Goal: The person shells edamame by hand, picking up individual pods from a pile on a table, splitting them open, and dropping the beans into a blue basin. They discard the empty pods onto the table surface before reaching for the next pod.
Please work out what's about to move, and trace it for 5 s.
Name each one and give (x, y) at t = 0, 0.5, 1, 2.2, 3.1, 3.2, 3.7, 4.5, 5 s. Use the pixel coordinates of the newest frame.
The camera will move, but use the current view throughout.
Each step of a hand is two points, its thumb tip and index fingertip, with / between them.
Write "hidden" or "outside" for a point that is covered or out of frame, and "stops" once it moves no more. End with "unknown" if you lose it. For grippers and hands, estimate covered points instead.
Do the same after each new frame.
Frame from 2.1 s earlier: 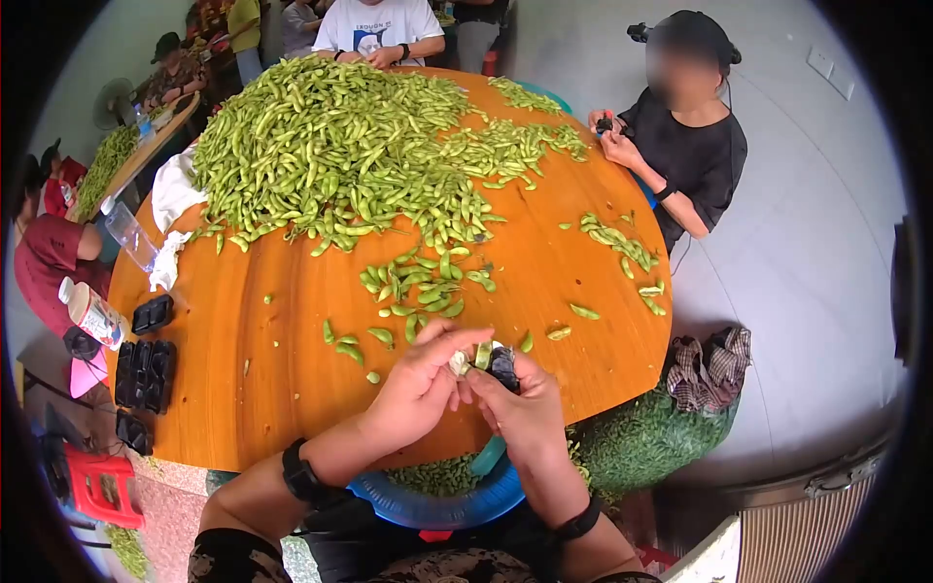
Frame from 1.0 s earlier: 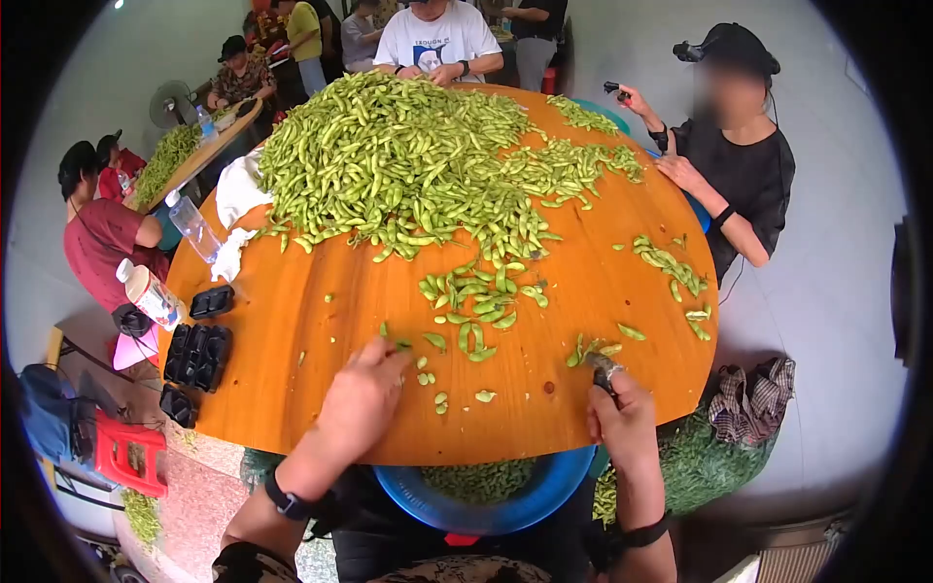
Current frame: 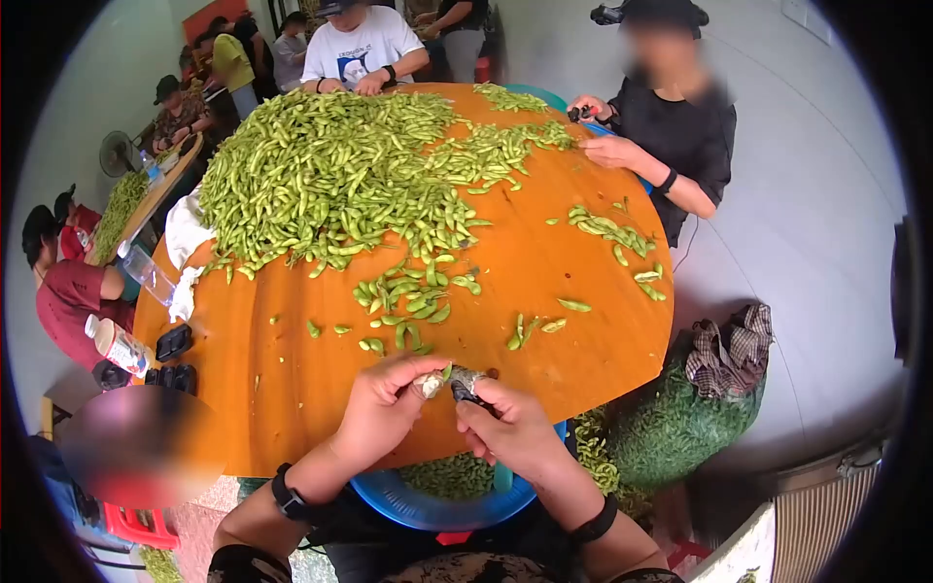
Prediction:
black shelling tool with teal handle: (465, 391) (488, 380) (481, 380) (482, 379) (468, 376) (471, 367) (508, 367) (547, 346) (548, 347)
green edamame pod: (443, 375) (470, 365) (459, 367) (464, 368) (444, 368) (444, 360) (489, 358) (515, 362) (526, 369)
left hand: (429, 391)/(443, 360) (461, 383)/(472, 355) (456, 383)/(463, 371) (457, 380)/(469, 354) (437, 370)/(459, 353) (432, 368)/(455, 347) (430, 385)/(430, 375) (464, 424)/(480, 372) (306, 338)/(316, 325)
right hand: (459, 409)/(457, 411) (485, 395)/(487, 411) (474, 394)/(465, 386) (479, 392)/(473, 397) (459, 390)/(451, 378) (464, 383)/(457, 371) (499, 381)/(494, 372) (530, 357)/(528, 357) (541, 365)/(538, 360)

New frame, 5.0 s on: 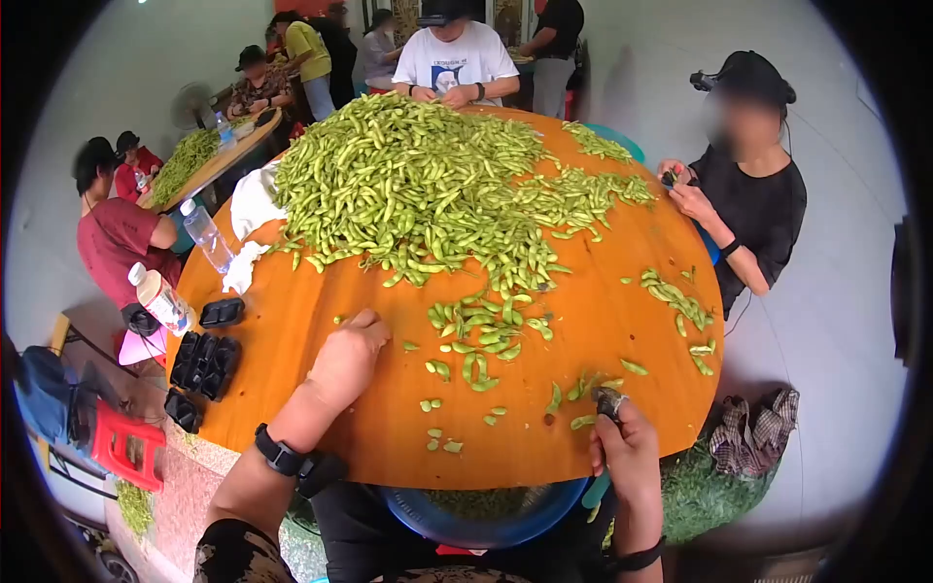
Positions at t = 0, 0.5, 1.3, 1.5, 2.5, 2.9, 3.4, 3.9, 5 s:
black shelling tool with teal handle: (608, 405) (584, 408) (524, 417) (523, 415) (522, 401) (537, 395) (521, 400) (524, 406) (525, 415)
green edamame pod: (468, 367) (476, 364) (509, 401) (510, 400) (503, 389) (509, 385) (500, 387) (502, 398) (505, 413)
left hand: (373, 348)/(386, 336) (471, 373)/(462, 358) (497, 420)/(518, 382) (496, 420)/(518, 388) (489, 392)/(512, 378) (476, 366)/(493, 361) (486, 378)/(500, 377) (486, 406)/(490, 389) (493, 422)/(502, 420)
right hand: (597, 421)/(596, 415) (581, 419)/(578, 407) (521, 428)/(519, 440) (517, 426)/(511, 425) (511, 410)/(505, 405) (526, 405)/(520, 396) (495, 402)/(496, 404) (505, 408)/(510, 416) (504, 425)/(506, 430)

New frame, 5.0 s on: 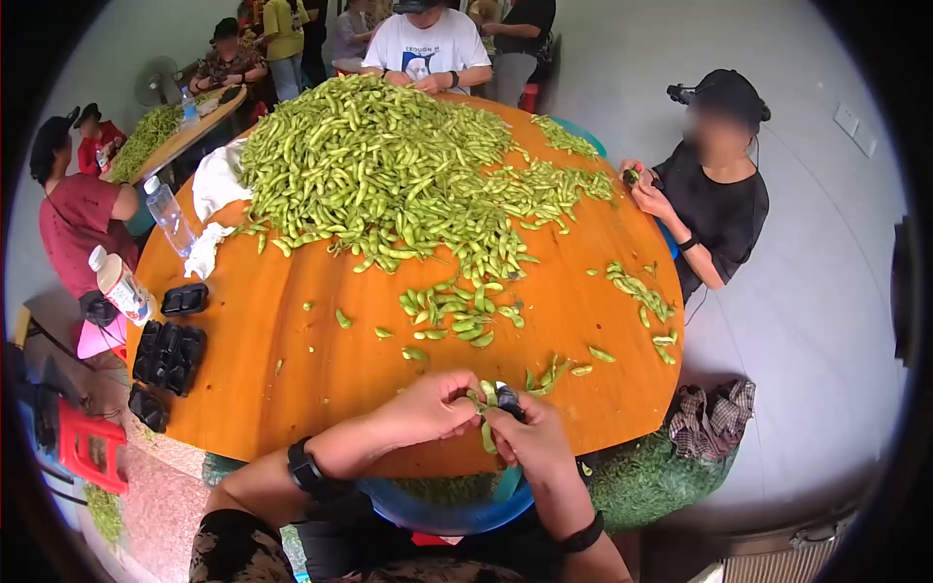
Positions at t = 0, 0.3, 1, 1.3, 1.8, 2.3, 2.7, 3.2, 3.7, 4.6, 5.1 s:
black shelling tool with teal handle: (507, 401) (556, 387) (524, 390) (507, 390) (571, 374) (539, 391) (553, 399) (552, 392) (522, 394) (519, 396) (560, 401)
green edamame pod: (487, 399) (534, 382) (558, 375) (558, 375) hidden hidden hidden hidden hidden hidden hidden
green edamame pod: hidden hidden hidden hidden hidden hidden hidden hidden (500, 379) (502, 388) (541, 390)
left hand: (474, 408)/(483, 406) (451, 414)/(464, 412) (437, 375)/(450, 363) (456, 383)/(464, 371) (489, 397)/(507, 379) (431, 413)/(437, 401) (401, 353)/(405, 338) (438, 348)/(439, 338) (486, 390)/(516, 366) (487, 398)/(512, 373) (473, 397)/(480, 387)
right hand: (487, 411)/(488, 416) (536, 394)/(537, 396) (518, 401)/(526, 389) (506, 397)/(515, 394) (557, 382)/(567, 383) (537, 401)/(548, 393) (548, 409)/(557, 398) (549, 402)/(551, 396) (517, 415)/(511, 417) (515, 403)/(508, 400) (557, 414)/(557, 401)

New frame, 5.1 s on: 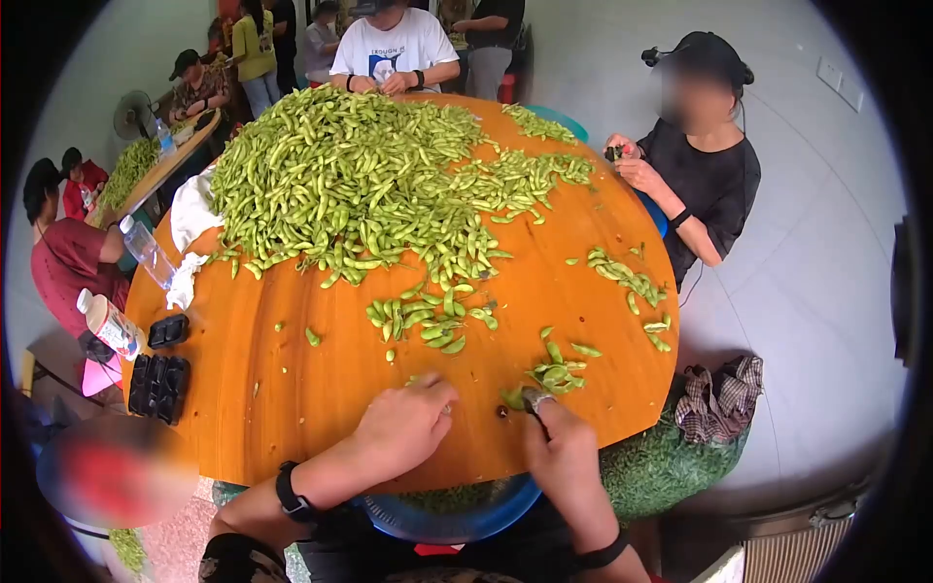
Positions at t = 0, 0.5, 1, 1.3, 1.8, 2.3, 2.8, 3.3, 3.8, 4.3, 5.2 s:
black shelling tool with teal handle: (535, 407) (538, 399) (511, 404) (506, 402) (498, 405) (504, 406) (506, 427) (495, 428) (567, 399) (513, 389) (495, 393)
green edamame pod: hidden (473, 367) (489, 392) (489, 391) (480, 394) (486, 396) (483, 417) (471, 416) (556, 382) hidden hidden
green edamame pod: hidden hidden hidden hidden hidden hidden hidden hidden hidden (460, 363) (477, 381)
left hand: (442, 408)/(450, 397) (465, 372)/(472, 357) (476, 396)/(489, 383) (479, 407)/(485, 392) (464, 409)/(474, 391) (477, 394)/(487, 392) (468, 421)/(482, 410) (466, 425)/(478, 414) (439, 389)/(446, 378) (450, 376)/(455, 362) (465, 391)/(480, 376)
right hand: (533, 421)/(532, 407) (539, 412)/(539, 400) (508, 417)/(499, 413) (497, 416)/(488, 408) (495, 415)/(491, 414) (501, 418)/(490, 413) (503, 444)/(507, 439) (489, 444)/(489, 434) (563, 414)/(565, 413) (508, 407)/(505, 412) (491, 403)/(482, 399)

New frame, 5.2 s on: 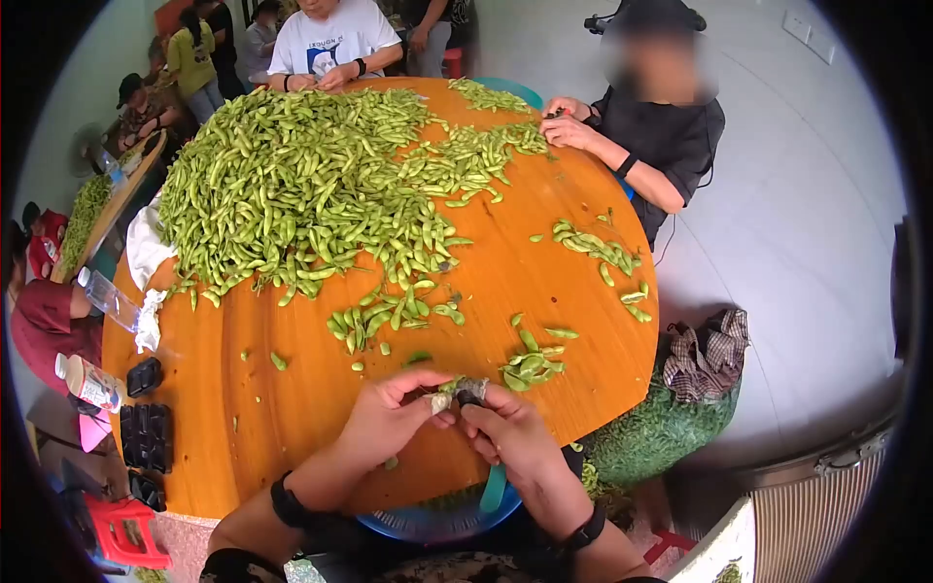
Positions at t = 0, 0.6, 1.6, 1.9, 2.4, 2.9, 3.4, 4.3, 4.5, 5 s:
black shelling tool with teal handle: (469, 396) (472, 395) (483, 409) (490, 412) (528, 389) (473, 394) (470, 399) (504, 384) (513, 395) (538, 384)
green edamame pod: (449, 386) (445, 383) (455, 398) (465, 399) (501, 396) hidden hidden hidden hidden hidden
green edamame pod: hidden hidden hidden hidden hidden (450, 382) (453, 397) (483, 376) hidden hidden
left hand: (439, 398)/(452, 380) (436, 396)/(439, 386) (444, 412)/(457, 393) (445, 415)/(456, 403) (414, 364)/(415, 353) (435, 394)/(449, 372) (442, 411)/(452, 380) (426, 405)/(453, 387) (428, 416)/(453, 402) (370, 399)/(368, 383)
right hand: (467, 407)/(458, 405) (465, 411)/(458, 400) (481, 419)/(469, 409) (490, 417)/(478, 407) (525, 410)/(520, 397) (473, 403)/(472, 416) (464, 412)/(453, 402) (496, 398)/(489, 385) (493, 409)/(504, 400) (527, 400)/(540, 397)

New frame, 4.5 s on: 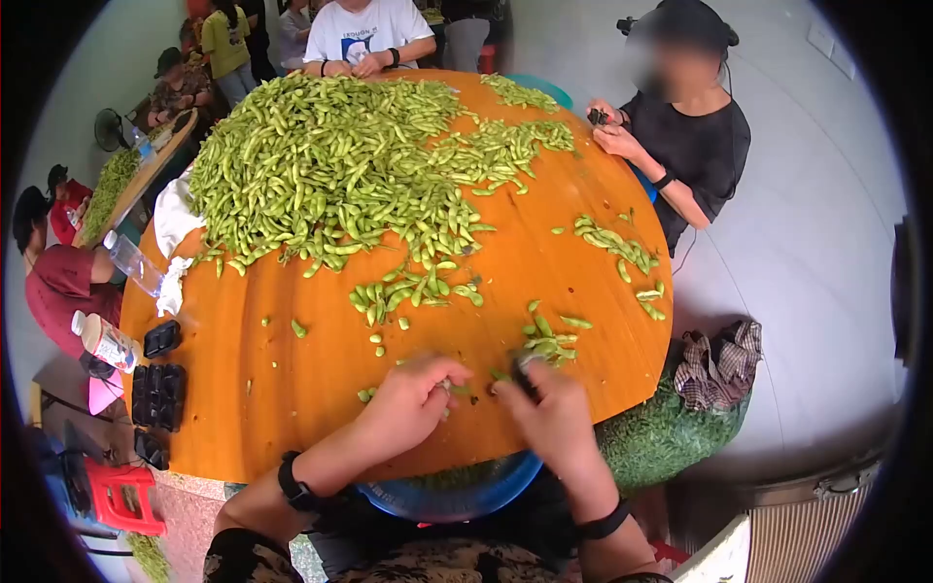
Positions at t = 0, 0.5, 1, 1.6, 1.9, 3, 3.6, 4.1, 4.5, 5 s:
black shelling tool with teal handle: (523, 375) (549, 368) (508, 366) (478, 372) (475, 362) (498, 367) (541, 383) (564, 381) (568, 381) (574, 377)
green edamame pod: hidden hidden hidden (456, 366) (453, 359) (472, 359) (513, 380) (539, 381) (545, 387) (545, 387)
left hand: (440, 389)/(465, 378) (385, 367)/(385, 352) (399, 311)/(403, 298) (441, 383)/(465, 339) (445, 373)/(464, 346) (409, 333)/(428, 329) (450, 411)/(459, 409) (384, 341)/(403, 329) (392, 423)/(414, 418) (489, 309)/(494, 297)
right hand: (503, 387)/(515, 379) (537, 383)/(550, 381) (507, 381)/(509, 373) (472, 381)/(470, 388) (473, 374)/(462, 369) (476, 374)/(486, 380) (516, 396)/(523, 389) (555, 393)/(565, 384) (562, 390)/(569, 385) (568, 387)/(571, 380)

